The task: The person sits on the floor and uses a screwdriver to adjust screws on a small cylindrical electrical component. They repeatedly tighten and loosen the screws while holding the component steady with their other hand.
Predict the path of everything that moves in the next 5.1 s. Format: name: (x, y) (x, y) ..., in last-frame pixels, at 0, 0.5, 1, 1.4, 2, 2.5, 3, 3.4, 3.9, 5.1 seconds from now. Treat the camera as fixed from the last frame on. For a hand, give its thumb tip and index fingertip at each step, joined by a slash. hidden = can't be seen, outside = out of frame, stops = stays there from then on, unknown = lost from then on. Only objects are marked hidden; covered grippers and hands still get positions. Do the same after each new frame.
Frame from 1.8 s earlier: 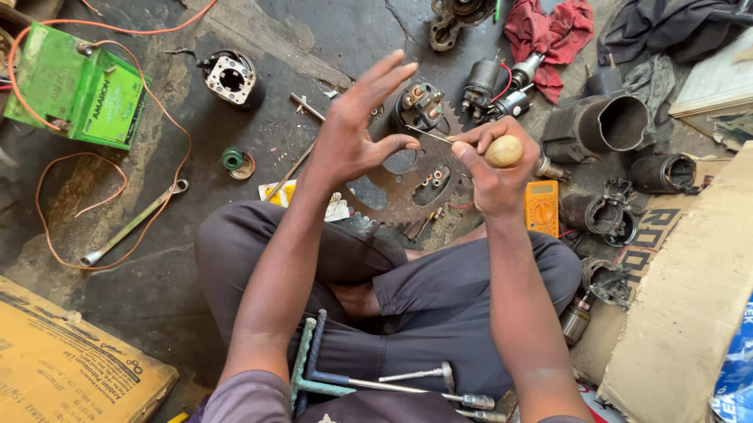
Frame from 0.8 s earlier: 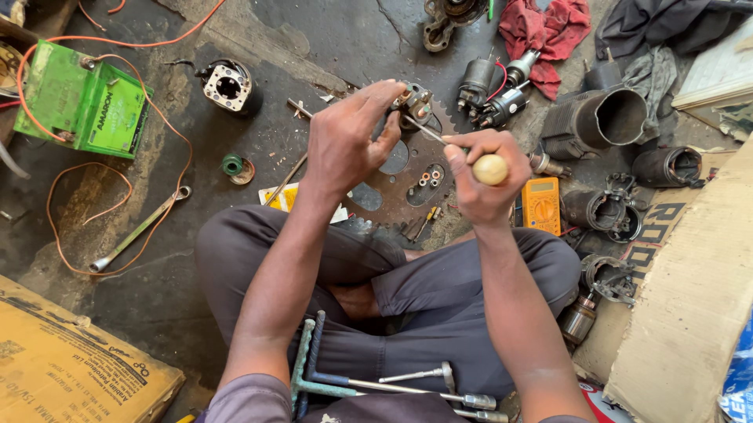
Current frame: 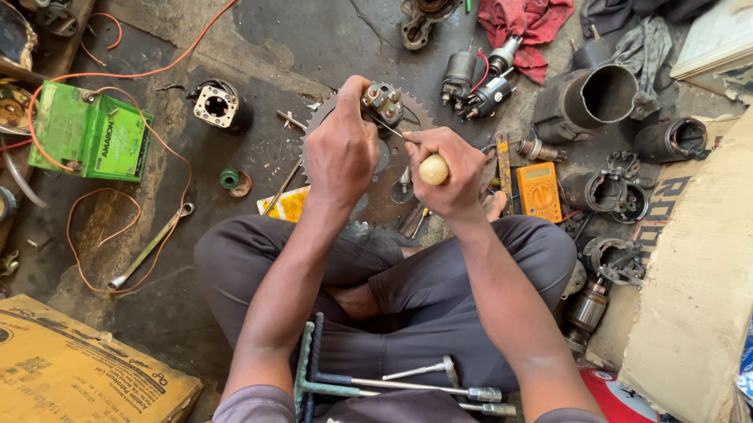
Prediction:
screwdriver with pale yellow handle: (415, 148) (418, 150) (418, 151) (417, 150) (421, 152) (395, 160) (419, 148) (412, 153) (403, 153) (399, 161)
left hand: (365, 121)/(360, 80) (368, 114)/(363, 88) (373, 114)/(367, 88) (350, 119)/(357, 87) (332, 114)/(318, 76) (383, 146)/(367, 73) (384, 140)/(367, 75) (386, 140)/(365, 74) (387, 134)/(364, 73) (388, 134)/(363, 72)
right hand: (409, 146)/(423, 153) (411, 148)/(425, 153) (411, 146)/(425, 154) (409, 145)/(425, 154) (415, 147)/(432, 159) (394, 171)/(399, 168) (411, 146)/(427, 155) (408, 154)/(421, 160) (402, 154)/(412, 162) (394, 159)/(407, 167)

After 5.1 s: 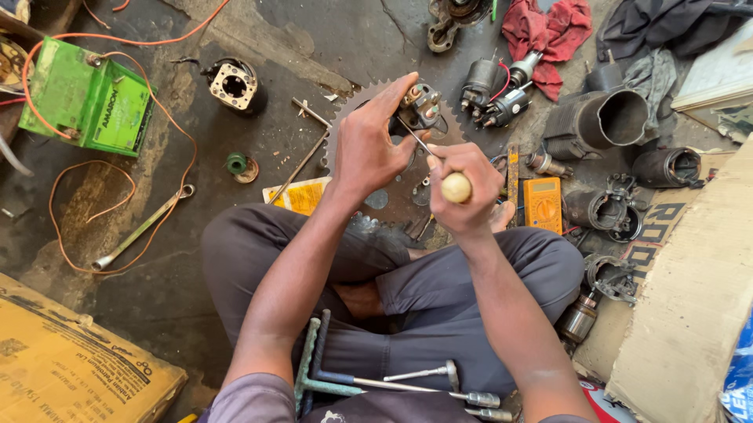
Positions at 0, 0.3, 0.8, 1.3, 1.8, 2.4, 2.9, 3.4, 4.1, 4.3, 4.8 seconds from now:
screwdriver with pale yellow handle: (438, 161) (441, 159) (452, 147) (450, 155) (466, 160) (453, 161) (436, 155) (452, 146) (463, 157) stops
left hand: (425, 134)/(413, 70) (424, 133)/(415, 71) (424, 130)/(415, 69) (424, 135)/(418, 69) (412, 143)/(406, 131) (379, 115)/(366, 80) (415, 134)/(409, 80) (411, 131)/(406, 95) (412, 135)/(409, 106) (411, 130)/(400, 109) (384, 126)/(399, 115)
right hand: (431, 159)/(446, 168) (436, 157)/(450, 168) (444, 143)/(459, 154) (444, 148)/(459, 158) (457, 159)/(481, 165) (447, 158)/(462, 167) (435, 154)/(444, 161) (444, 144)/(459, 154) (458, 157)/(479, 161) stops

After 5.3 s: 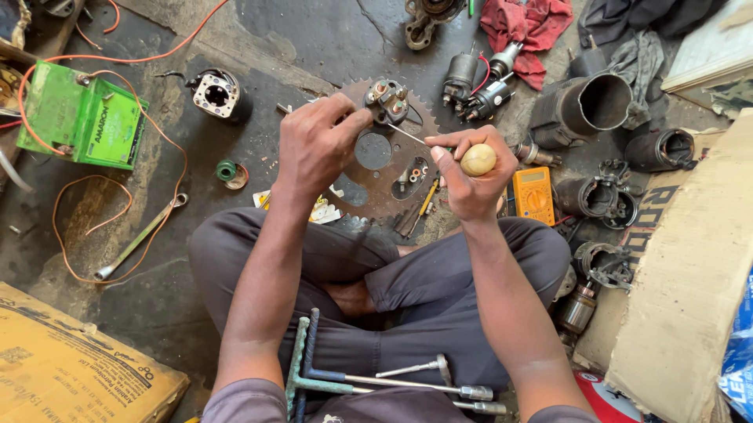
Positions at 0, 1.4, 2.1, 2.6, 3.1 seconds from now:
screwdriver with pale yellow handle: (445, 148) (419, 152) (421, 152) (408, 159) (391, 166)
left hand: (360, 122)/(365, 114) (367, 117)/(373, 85) (371, 120)/(375, 88) (374, 126)/(373, 90) (389, 136)/(371, 95)
right hand: (440, 147)/(459, 152) (413, 145)/(426, 157) (413, 149)/(429, 158) (406, 165)/(414, 169) (380, 182)/(386, 178)

